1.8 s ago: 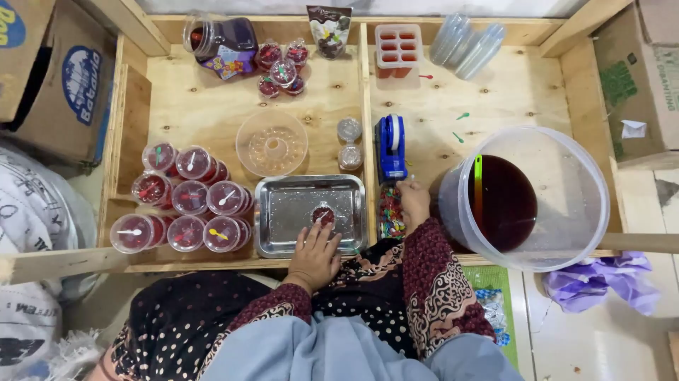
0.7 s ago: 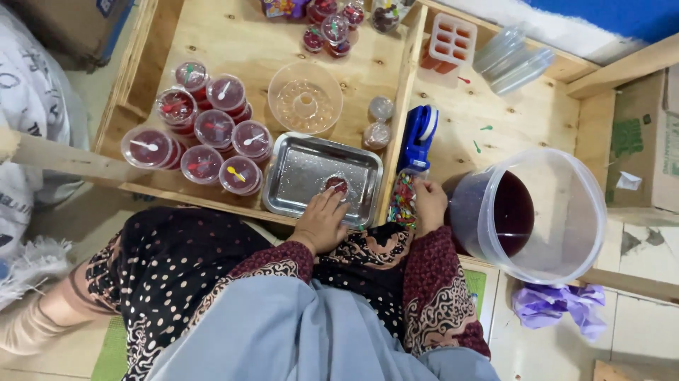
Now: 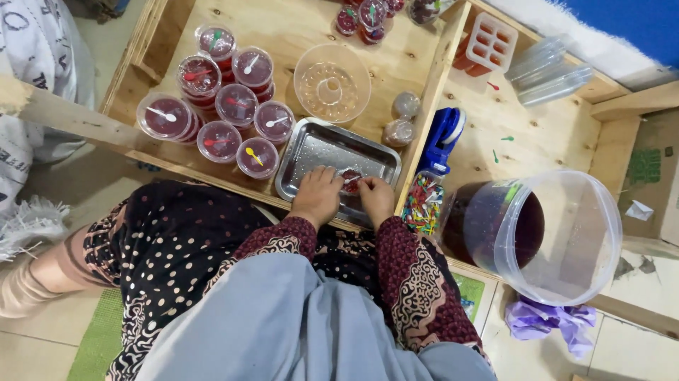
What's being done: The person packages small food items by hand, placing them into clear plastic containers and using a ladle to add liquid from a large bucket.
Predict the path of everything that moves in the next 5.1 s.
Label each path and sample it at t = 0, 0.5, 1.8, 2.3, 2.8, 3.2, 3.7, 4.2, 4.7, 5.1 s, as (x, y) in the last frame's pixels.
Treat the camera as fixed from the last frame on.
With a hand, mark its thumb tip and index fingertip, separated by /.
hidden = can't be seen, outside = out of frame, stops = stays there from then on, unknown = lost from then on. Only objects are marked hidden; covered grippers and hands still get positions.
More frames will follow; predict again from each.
small lidded cup of red jelly: (350, 181) (351, 181) (356, 183) (356, 185) (356, 181) (357, 183) (343, 208) (305, 214) (244, 153) (225, 127)
left hand: (336, 188)/(341, 181) (336, 190)/(344, 180) (355, 179)/(344, 177) (356, 177)/(346, 177) (356, 175)/(345, 176) (352, 176)/(345, 177) (334, 219)/(331, 200) (301, 232)/(296, 206) (245, 175)/(224, 147) (228, 151)/(208, 124)
right hand: (359, 184)/(360, 187) (358, 185)/(360, 186) (357, 185)/(370, 180) (361, 184)/(363, 189) (355, 186)/(363, 184) (361, 184)/(366, 181) (357, 201)/(361, 200) (317, 209)/(320, 203) (260, 153)/(266, 137) (239, 135)/(242, 113)

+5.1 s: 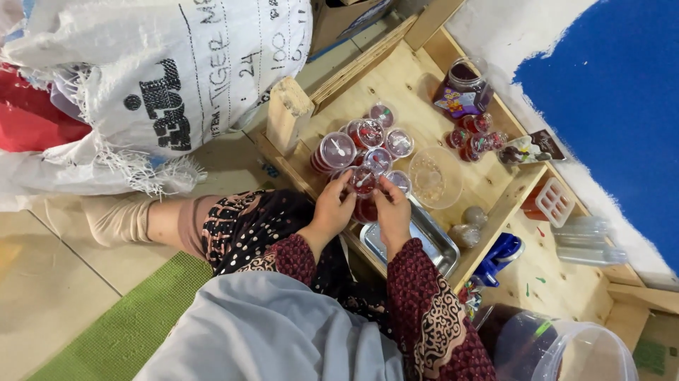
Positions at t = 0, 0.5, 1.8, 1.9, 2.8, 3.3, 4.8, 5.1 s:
stack of small clear cups: (464, 236) (464, 236) (464, 236) (464, 236) (464, 236) (464, 236) (476, 248) (489, 251)
left hand: (356, 197)/(351, 172) (354, 196)/(348, 169) (379, 230)/(387, 215) (391, 256)/(404, 244) (432, 299)/(433, 286) (461, 273)/(469, 251) (458, 256)/(467, 239) (471, 256)/(480, 243)
right hand: (372, 190)/(380, 177) (372, 194)/(379, 175) (407, 256)/(409, 241) (418, 277)/(419, 264) (434, 290)/(434, 279) (473, 265)/(489, 258) (481, 252)/(497, 242) (493, 259)/(516, 251)

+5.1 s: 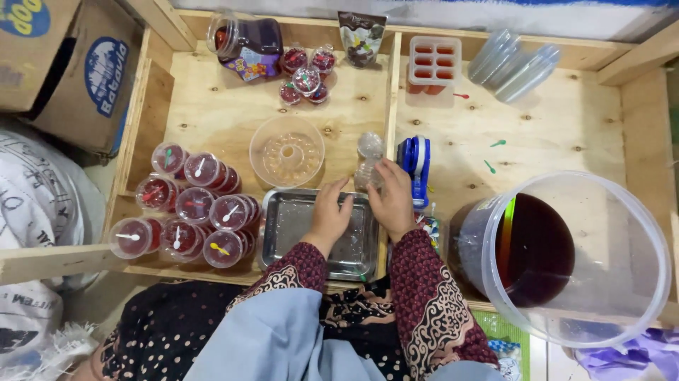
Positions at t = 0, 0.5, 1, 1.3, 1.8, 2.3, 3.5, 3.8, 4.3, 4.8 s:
stack of small clear cups: (368, 176) (358, 218) (359, 255) (355, 258) (369, 196) (374, 177) stops
small clear cup with hinged lid: hidden hidden (376, 267) (419, 240) (423, 207) (420, 197) (337, 288) (318, 340) (303, 318) (312, 313)
left hand: (352, 199)/(349, 180) (343, 226)/(350, 221) (333, 266)/(342, 265) (337, 265)/(343, 258) (358, 196)/(362, 189) (358, 177)/(356, 167) (351, 312)/(333, 274) (319, 362)/(314, 323) (313, 340)/(299, 303) (319, 335)/(308, 300)
right hand: (368, 186)/(375, 163) (357, 239)/(370, 212) (373, 283)/(393, 255) (417, 250)/(440, 230) (418, 218)/(441, 200) (416, 207)/(439, 189) (354, 284)/(347, 272) (338, 364)/(334, 343) (336, 335)/(336, 315) (337, 322)/(336, 302)

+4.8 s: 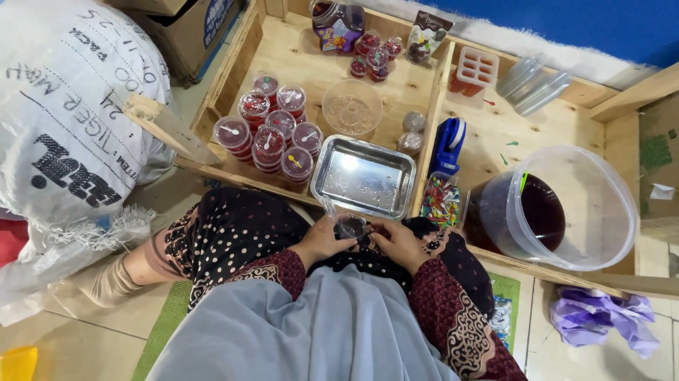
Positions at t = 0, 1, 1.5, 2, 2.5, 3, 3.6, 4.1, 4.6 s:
small clear cup with hinged lid: (350, 228) (356, 232) (358, 234) (375, 217) (391, 235) (421, 251) (502, 268) (506, 243) (498, 250)
left hand: (355, 243)/(347, 218) (360, 251)/(354, 220) (361, 253)/(355, 221) (382, 239)/(375, 203) (395, 254)/(390, 217) (422, 272)/(420, 233) (514, 287)/(516, 261) (509, 256)/(517, 236) (501, 261)/(506, 242)
right hand: (371, 237)/(371, 224) (369, 241)/(368, 225) (369, 245)/(368, 228) (390, 226)/(391, 212) (498, 212)/(498, 206) (523, 209)/(523, 205) (559, 196)/(552, 194) (537, 169)/(541, 174) (531, 177)/(539, 179)

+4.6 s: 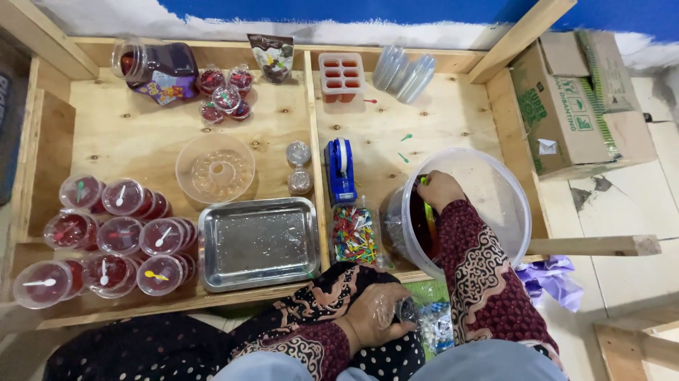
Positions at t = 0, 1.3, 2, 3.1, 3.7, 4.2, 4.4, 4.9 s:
small clear cup with hinged lid: (404, 310) (416, 332) (476, 219) (459, 206) (465, 213) stops
green plastic ladle: (426, 201) (471, 235) (472, 232) (503, 233) (556, 253) (561, 257) (561, 259) (546, 261)
left hand: (410, 325)/(410, 296) (420, 348)/(418, 316) (483, 239)/(466, 207) (471, 232)/(447, 200) stops
right hand: (422, 188)/(430, 185) (487, 233)/(484, 225) (487, 230)/(485, 220) (552, 255)/(551, 245) (624, 315)/(629, 304) (625, 332)/(631, 324) (625, 339)/(628, 328) (601, 338)/(603, 330)

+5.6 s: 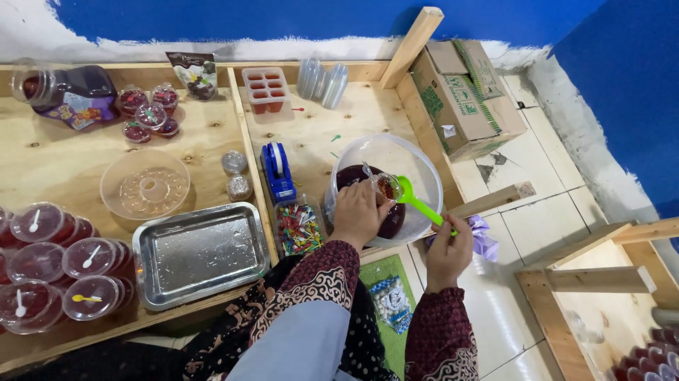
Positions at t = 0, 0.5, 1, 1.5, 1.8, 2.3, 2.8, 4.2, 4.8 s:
green plastic ladle: (422, 207) (399, 220) (442, 212) (451, 209) (443, 209) (442, 209) (443, 209) (404, 214) (425, 220)
right hand: (447, 220)/(448, 215) (421, 219)/(420, 213) (484, 236)/(483, 231) (495, 253)/(496, 243) (487, 258)/(487, 250) (484, 266)/(484, 259) (481, 272)/(477, 269) (414, 222)/(413, 214) (459, 235)/(461, 230)

